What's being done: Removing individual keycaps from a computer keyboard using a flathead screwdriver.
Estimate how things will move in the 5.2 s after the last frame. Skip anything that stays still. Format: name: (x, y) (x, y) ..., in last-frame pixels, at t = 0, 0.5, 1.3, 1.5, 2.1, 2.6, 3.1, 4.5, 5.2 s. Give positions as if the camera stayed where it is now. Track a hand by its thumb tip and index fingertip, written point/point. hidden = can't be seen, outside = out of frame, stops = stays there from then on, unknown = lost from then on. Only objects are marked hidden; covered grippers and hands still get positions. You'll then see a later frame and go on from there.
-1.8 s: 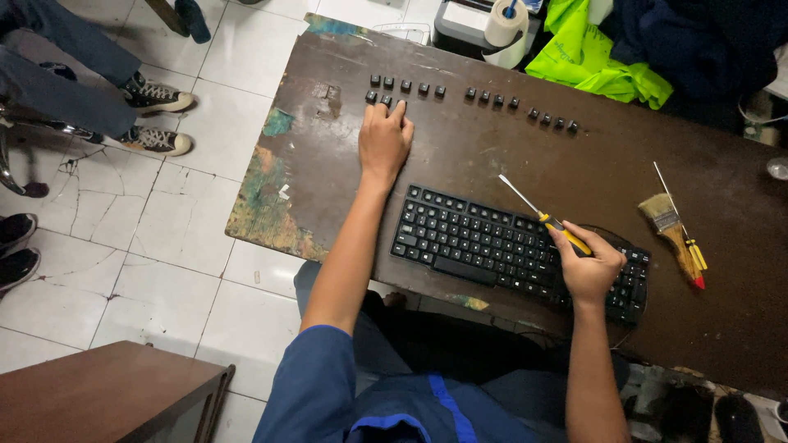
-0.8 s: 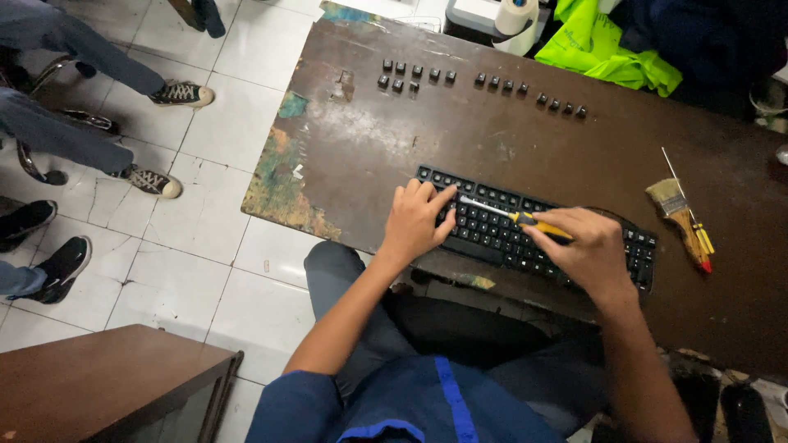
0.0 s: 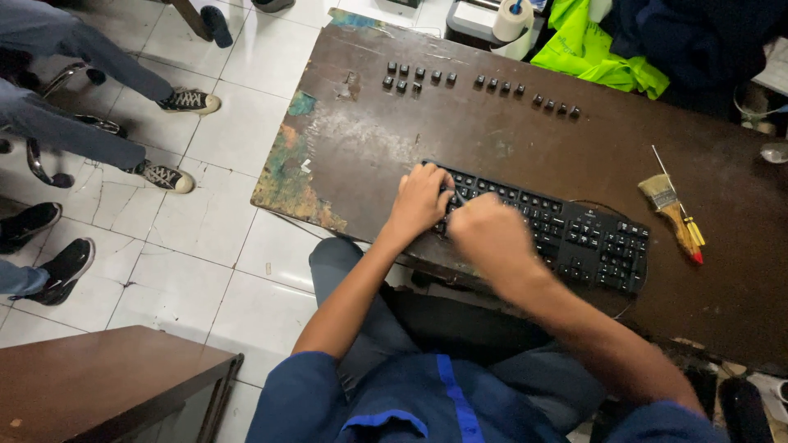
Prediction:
yellow-handled flathead screwdriver: (461, 199) (551, 207) (545, 208) stops
black keycap: hidden (421, 138) (429, 124) (429, 124) (429, 124) (429, 123) (431, 127) (426, 95) (429, 94)
left hand: (450, 194)/(449, 186) (425, 139)/(422, 139) (411, 114)/(416, 90) (411, 116)/(414, 88) (414, 116)/(413, 89) (429, 131)/(431, 116) (430, 130)/(437, 124) (419, 107)/(427, 98) (413, 104)/(432, 91)
right hand: (466, 218)/(473, 219) (557, 216)/(568, 207) stops

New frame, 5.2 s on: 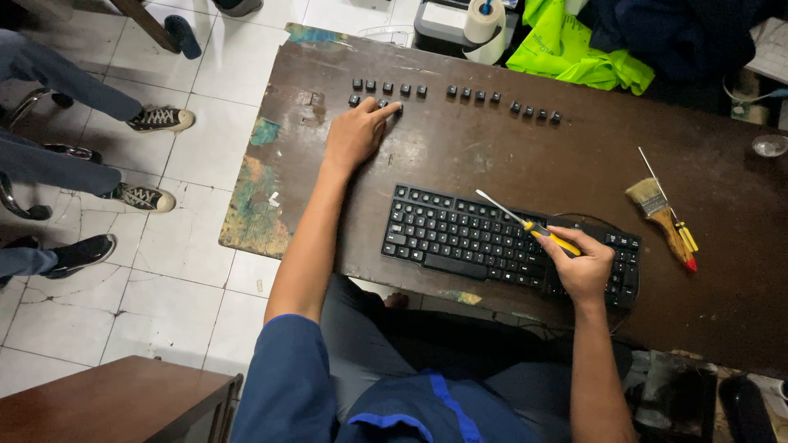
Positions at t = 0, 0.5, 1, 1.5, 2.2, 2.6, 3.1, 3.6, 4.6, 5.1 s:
yellow-handled flathead screwdriver: (527, 225) (528, 226) (528, 226) (527, 226) (497, 233) (460, 241) (547, 221) stops
black keycap: hidden hidden hidden hidden hidden hidden (408, 160) (405, 158) (414, 110) (416, 110)
left hand: (383, 121)/(402, 106) (386, 125)/(401, 111) (384, 121)/(398, 107) (381, 123)/(398, 106) (443, 224)/(442, 211) (442, 224)/(440, 214) (410, 157)/(408, 156) (396, 175)/(405, 159) (401, 138)/(414, 111) (400, 137)/(416, 111)
right hand: (540, 238)/(548, 227) (540, 238)/(548, 228) (539, 237)/(548, 228) (539, 238)/(548, 227) (510, 241)/(512, 230) (462, 261)/(464, 256) (555, 233)/(566, 225) stops

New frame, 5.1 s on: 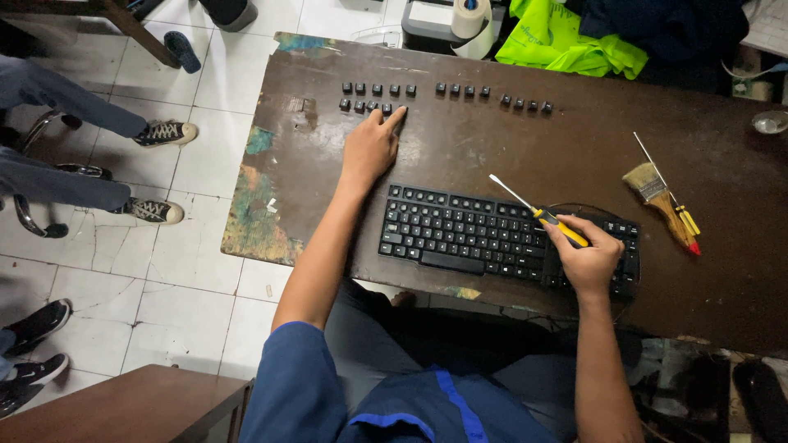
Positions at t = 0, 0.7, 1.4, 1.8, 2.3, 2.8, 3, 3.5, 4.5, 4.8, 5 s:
yellow-handled flathead screwdriver: (539, 213) (538, 214) (532, 221) (502, 232) (512, 210) (551, 206) stops
black keycap: hidden hidden hidden hidden (412, 168) (399, 155) (400, 155) (430, 121) (429, 116) (432, 114) (437, 112)
left hand: (391, 137)/(404, 110) (395, 137)/(402, 107) (410, 169)/(416, 154) (446, 225)/(445, 211) (418, 170)/(416, 167) (398, 158)/(399, 143) (392, 168)/(402, 155) (425, 132)/(432, 128) (430, 125)/(427, 109) (433, 123)/(433, 116) (433, 121)/(437, 116)
right hand: (549, 223)/(558, 214) (547, 225)/(558, 215) (543, 233)/(551, 225) (516, 241)/(519, 229) (529, 219)/(533, 211) (559, 215)/(572, 207) stops

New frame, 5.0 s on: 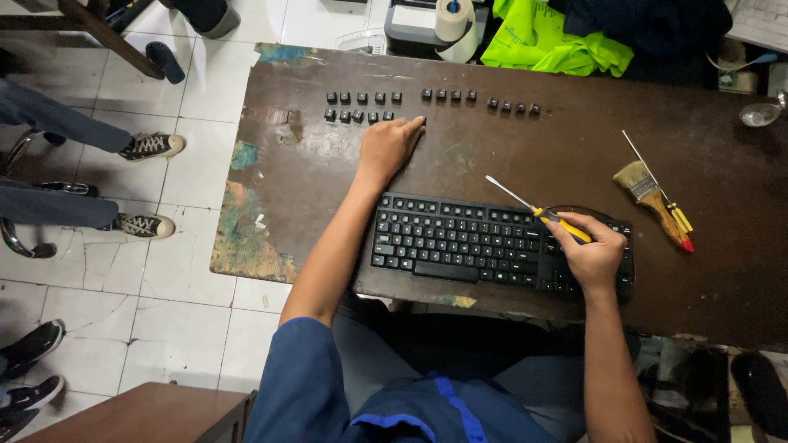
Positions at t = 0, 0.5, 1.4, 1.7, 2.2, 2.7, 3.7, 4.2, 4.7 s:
yellow-handled flathead screwdriver: (538, 212) (539, 212) (495, 242) (453, 236) (501, 235) (491, 242) (539, 200) stops
black keycap: hidden hidden hidden hidden hidden hidden (437, 164) (438, 151) (434, 122)
left hand: (420, 128)/(424, 123) (422, 128)/(423, 122) (456, 238)/(450, 221) (447, 230)/(448, 220) (448, 231)/(447, 218) (447, 231)/(447, 225) (428, 187)/(434, 166) (433, 183)/(436, 151) (427, 155)/(432, 121)
right hand: (550, 222)/(559, 213) (550, 223)/(559, 213) (505, 254)/(508, 243) (458, 259)/(466, 258) (515, 243)/(518, 235) (501, 259)/(502, 256) (549, 211)/(561, 204) stops

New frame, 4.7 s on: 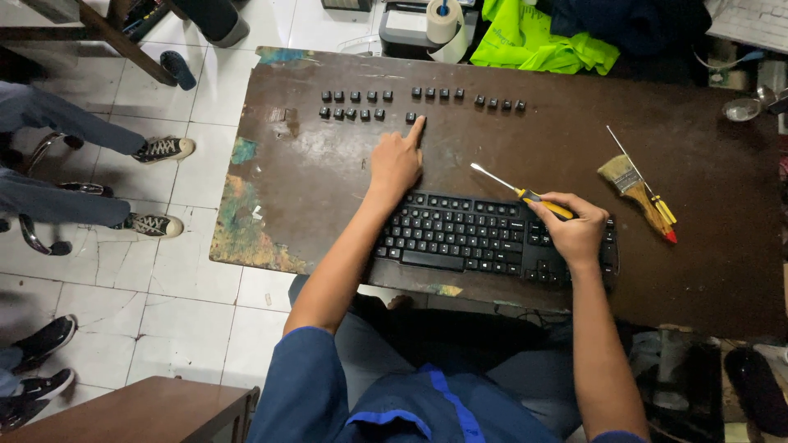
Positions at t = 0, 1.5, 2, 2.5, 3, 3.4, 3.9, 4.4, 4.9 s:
yellow-handled flathead screwdriver: (522, 193) (520, 192) (521, 193) (514, 224) (474, 234) (553, 193) stops
black keycap: hidden hidden hidden hidden hidden (429, 167) (428, 166) (425, 151) (429, 152)
left hand: (416, 150)/(421, 117) (421, 145)/(424, 114) (420, 167)/(424, 137) (451, 225)/(449, 207) (448, 223)/(448, 216) (430, 166)/(430, 163) (421, 182)/(426, 164) (422, 168)/(420, 151) (430, 151)/(430, 148)
right hand: (532, 204)/(542, 195) (533, 204)/(541, 197) (531, 204)/(541, 196) (531, 235)/(537, 223) (478, 253)/(479, 247) (560, 205)/(572, 196) stops

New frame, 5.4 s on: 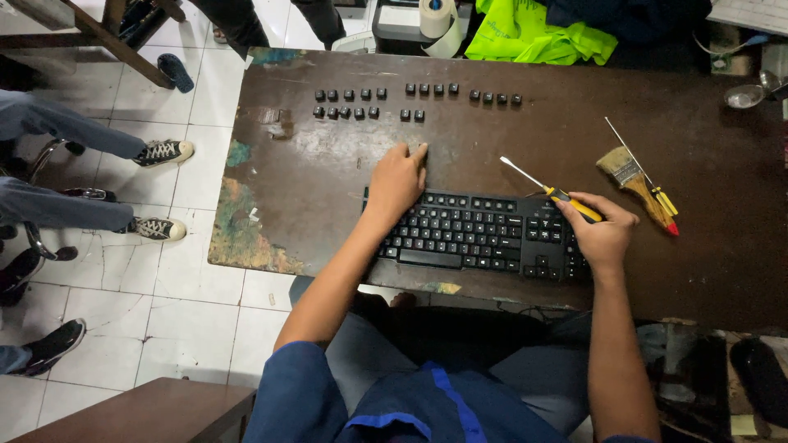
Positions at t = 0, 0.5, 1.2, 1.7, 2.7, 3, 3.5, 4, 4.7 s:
yellow-handled flathead screwdriver: (549, 191) (550, 192) (549, 192) (550, 192) (551, 193) (553, 193) (514, 219) (485, 228) (470, 245)
black keycap: (425, 146) (430, 136) (434, 118) stops
left hand: (421, 171)/(425, 150) (425, 157)/(431, 141) (427, 147)/(435, 119) (430, 145)/(436, 116) (427, 141)/(437, 115) (428, 150)/(432, 114) (452, 217)/(451, 204) (452, 218)/(450, 206) (452, 216)/(454, 213)
right hand: (559, 203)/(571, 193) (560, 204)/(571, 192) (559, 205)/(570, 194) (560, 204)/(571, 193) (561, 205)/(572, 193) (563, 206)/(573, 194) (532, 230)/(536, 216) (488, 244)/(494, 230) (476, 267)/(473, 260)

